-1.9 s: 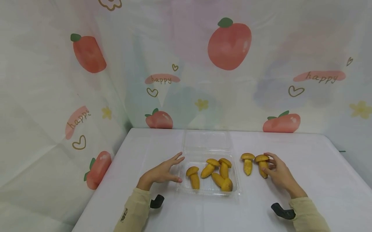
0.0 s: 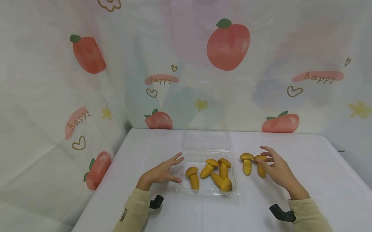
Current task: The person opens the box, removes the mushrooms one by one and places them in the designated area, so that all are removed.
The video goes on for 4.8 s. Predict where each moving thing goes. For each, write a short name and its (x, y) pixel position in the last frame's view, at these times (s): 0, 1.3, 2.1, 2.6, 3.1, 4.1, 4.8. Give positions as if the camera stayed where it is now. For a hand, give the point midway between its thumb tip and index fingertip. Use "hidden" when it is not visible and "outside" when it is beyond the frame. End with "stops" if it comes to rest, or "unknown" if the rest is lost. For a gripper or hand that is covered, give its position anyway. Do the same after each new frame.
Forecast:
yellow toy mushroom: (193, 178) (193, 178) (192, 177) (192, 176) (198, 172) (215, 170) (235, 159)
right hand: (264, 154) (207, 170) (197, 176) (195, 176) (200, 169) (217, 169) (236, 159)

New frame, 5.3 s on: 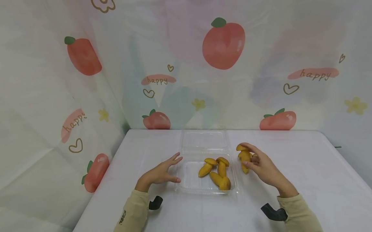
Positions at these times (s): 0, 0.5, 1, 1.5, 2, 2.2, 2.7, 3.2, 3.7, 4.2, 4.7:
yellow toy mushroom: (245, 155) (257, 153) (265, 155) (274, 158) (277, 162) stops
right hand: (247, 153) (258, 151) (267, 153) (277, 155) (280, 158) (279, 159) (281, 158) (282, 153) (277, 149) (262, 150) (248, 153)

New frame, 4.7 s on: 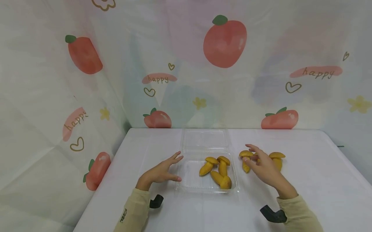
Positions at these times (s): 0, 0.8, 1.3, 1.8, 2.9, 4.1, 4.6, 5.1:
yellow toy mushroom: (208, 166) (208, 166) (208, 166) (207, 167) (199, 169) (213, 166) (221, 166) (234, 165)
right hand: (249, 152) (225, 160) (214, 163) (212, 163) (204, 165) (217, 163) (225, 162) (236, 161)

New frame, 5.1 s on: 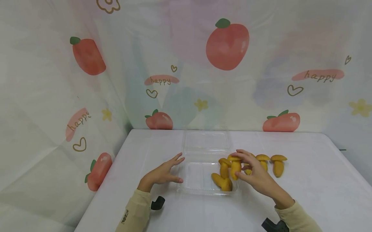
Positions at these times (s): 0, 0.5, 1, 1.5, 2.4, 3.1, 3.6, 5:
yellow toy mushroom: (235, 167) (247, 163) (262, 160) (276, 159) (296, 162) (295, 168) stops
right hand: (238, 163) (250, 160) (266, 154) (279, 153) (299, 156) (300, 164) (302, 162) (291, 149)

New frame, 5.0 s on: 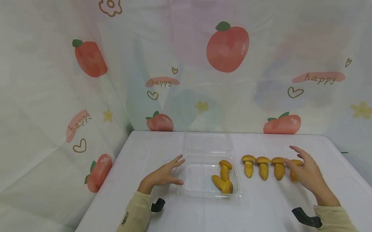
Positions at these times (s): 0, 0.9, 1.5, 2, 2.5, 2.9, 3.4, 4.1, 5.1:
yellow toy mushroom: (223, 185) (223, 185) (223, 185) (223, 185) (223, 185) (223, 184) (224, 173) (230, 164) (241, 161)
right hand: (292, 151) (267, 156) (251, 163) (237, 172) (230, 179) (228, 183) (229, 174) (233, 164) (243, 156)

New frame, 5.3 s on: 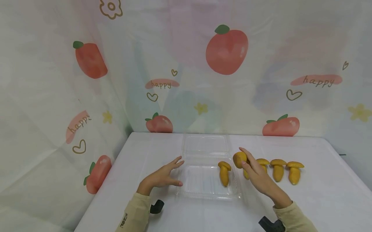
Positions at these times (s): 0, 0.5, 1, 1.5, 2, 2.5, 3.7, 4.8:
yellow toy mushroom: (241, 160) (245, 159) (251, 157) (258, 155) (269, 154) (278, 154) (305, 161) (314, 174)
right hand: (245, 154) (247, 154) (255, 154) (264, 152) (274, 150) (284, 150) (313, 154) (324, 168)

